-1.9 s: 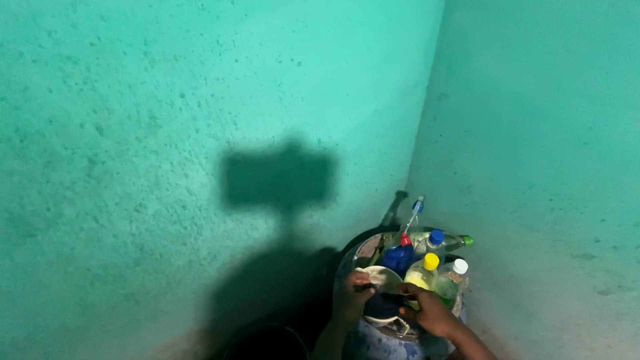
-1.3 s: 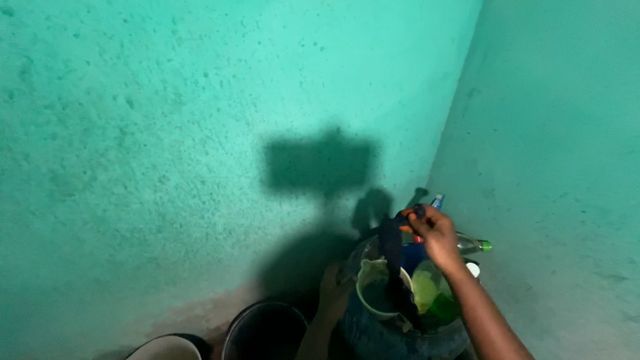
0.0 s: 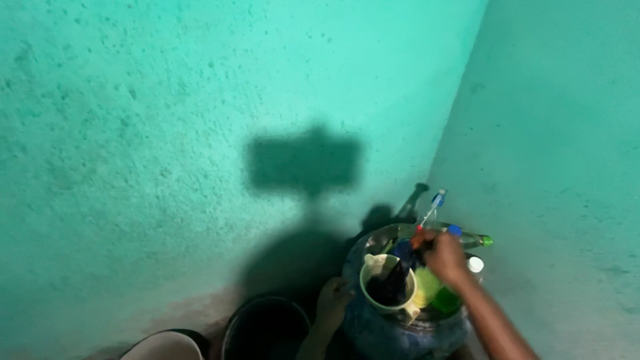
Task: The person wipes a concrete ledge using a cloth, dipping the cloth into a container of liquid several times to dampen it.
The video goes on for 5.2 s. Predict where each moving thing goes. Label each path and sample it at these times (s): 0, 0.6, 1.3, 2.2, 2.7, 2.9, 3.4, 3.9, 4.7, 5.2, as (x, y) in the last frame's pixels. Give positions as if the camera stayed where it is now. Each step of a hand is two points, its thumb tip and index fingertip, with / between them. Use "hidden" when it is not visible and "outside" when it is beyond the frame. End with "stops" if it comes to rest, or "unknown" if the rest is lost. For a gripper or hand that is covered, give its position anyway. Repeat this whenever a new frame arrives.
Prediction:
dark navy cloth: (392, 280) (382, 281) (379, 286) (386, 261) (384, 288) (385, 286) (379, 276) (383, 282) (383, 279) (395, 236)
left hand: (352, 290)/(348, 281) (361, 292)/(358, 282) (353, 301)/(349, 292) (371, 293)/(366, 282) (364, 286)/(359, 275) (363, 285)/(357, 274) (367, 292)/(363, 280) (380, 301)/(374, 286) (374, 293)/(368, 280) (389, 270)/(383, 266)
right hand: (422, 246)/(414, 242) (385, 274)/(383, 268) (377, 280)/(373, 270) (397, 245)/(394, 235) (373, 270)/(367, 272) (373, 272)/(366, 274) (394, 259)/(386, 258) (393, 274)/(387, 266) (396, 262)/(388, 259) (421, 212)/(402, 201)

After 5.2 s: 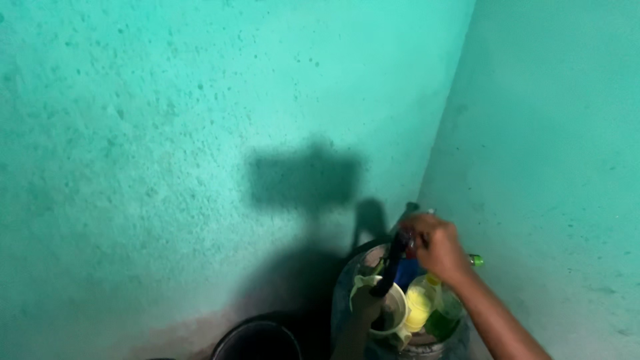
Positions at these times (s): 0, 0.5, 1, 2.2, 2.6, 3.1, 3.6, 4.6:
dark navy cloth: (393, 262) (390, 277) (375, 322) (384, 296) (382, 300) (379, 296) (381, 306) (379, 299)
left hand: (387, 297)/(381, 293) (392, 276)/(388, 265) (368, 315)/(366, 309) (374, 288)/(371, 283) (369, 296)/(366, 289) (368, 296)/(369, 288) (393, 318)/(387, 294) (391, 323)/(385, 307)
right hand: (420, 239)/(401, 228) (393, 282)/(384, 262) (369, 322)/(363, 310) (383, 313)/(386, 280) (392, 310)/(387, 290) (385, 300)/(386, 281) (386, 290)/(375, 285) (390, 302)/(378, 278)

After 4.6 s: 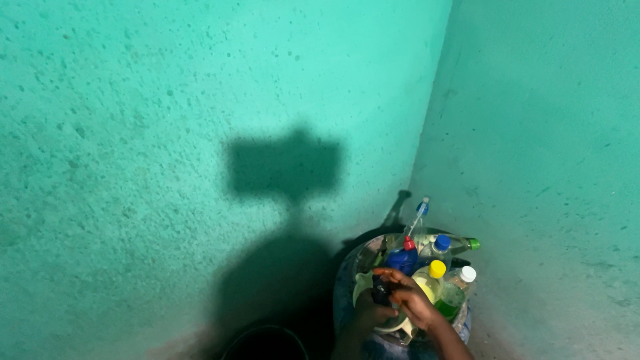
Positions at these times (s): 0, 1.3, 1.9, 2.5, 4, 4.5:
dark navy cloth: (381, 291) hidden hidden (394, 285) hidden (389, 286)
left hand: (395, 313)/(388, 297) (387, 306)/(383, 300) (386, 294)/(384, 292) (395, 318)/(393, 325) (396, 298)/(385, 285) (400, 307)/(394, 290)
right hand: (393, 294)/(378, 270) (390, 306)/(395, 304) (390, 315)/(389, 307) (388, 295)/(378, 270) (391, 263)/(386, 267) (393, 285)/(386, 264)

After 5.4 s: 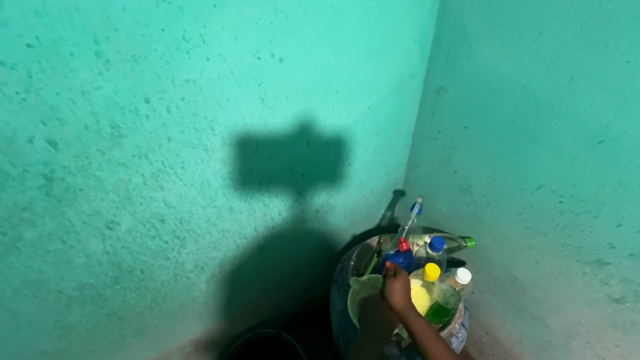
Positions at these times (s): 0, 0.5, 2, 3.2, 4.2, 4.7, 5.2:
dark navy cloth: hidden hidden outside (452, 347) (496, 350) outside outside
left hand: (403, 315)/(396, 299) (393, 313)/(386, 296) (390, 298)/(396, 299) (454, 335)/(453, 334) (451, 323)/(446, 318) (490, 344)/(486, 338) outside
right hand: (389, 262)/(383, 274) (392, 261)/(390, 268) (479, 352)/(489, 348) (472, 340)/(467, 344) (541, 359)/outside outside outside

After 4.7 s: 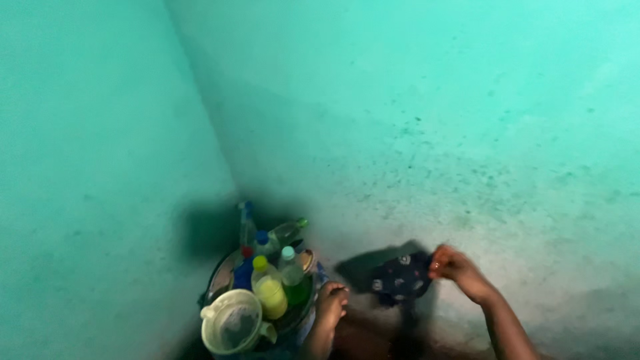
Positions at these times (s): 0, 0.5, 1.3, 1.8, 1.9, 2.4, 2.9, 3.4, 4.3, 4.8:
dark navy cloth: (402, 278) (471, 321) (483, 358) hidden hidden outside outside hidden outside outside
left hand: (346, 290)/(345, 287) (384, 289)/(378, 278) (451, 315)/(486, 343) (577, 353)/outside outside outside outside outside outside outside
right hand: (434, 270)/(435, 269) (458, 281)/(460, 284) outside/(512, 353) unknown

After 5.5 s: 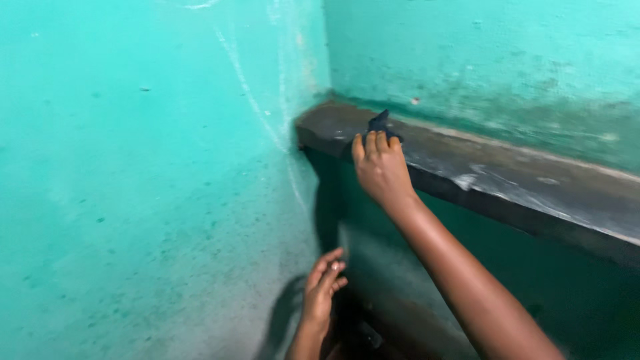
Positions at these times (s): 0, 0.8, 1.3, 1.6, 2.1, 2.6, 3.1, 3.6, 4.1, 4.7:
dark navy cloth: (381, 130) (577, 189) (475, 163) (540, 187) outside outside (531, 219) (438, 148) (372, 120) (394, 190)
left hand: (333, 263)/(338, 251) (568, 216)/(570, 188) (444, 187)/(446, 174) (509, 225)/(512, 191) (527, 247)/(550, 171) (507, 235)/(549, 169) (524, 196)/(521, 144) (350, 202)/(354, 174) (330, 226)/(332, 200) (274, 287)/(287, 254)
right hand: (365, 158)/(363, 137) (597, 233)/(581, 200) (463, 193)/(456, 175) (545, 234)/(525, 201) (605, 258)/(637, 212) (613, 282)/(599, 260) (519, 248)/(509, 237) (410, 161)/(412, 156) (355, 147)/(349, 134) (387, 214)/(375, 203)

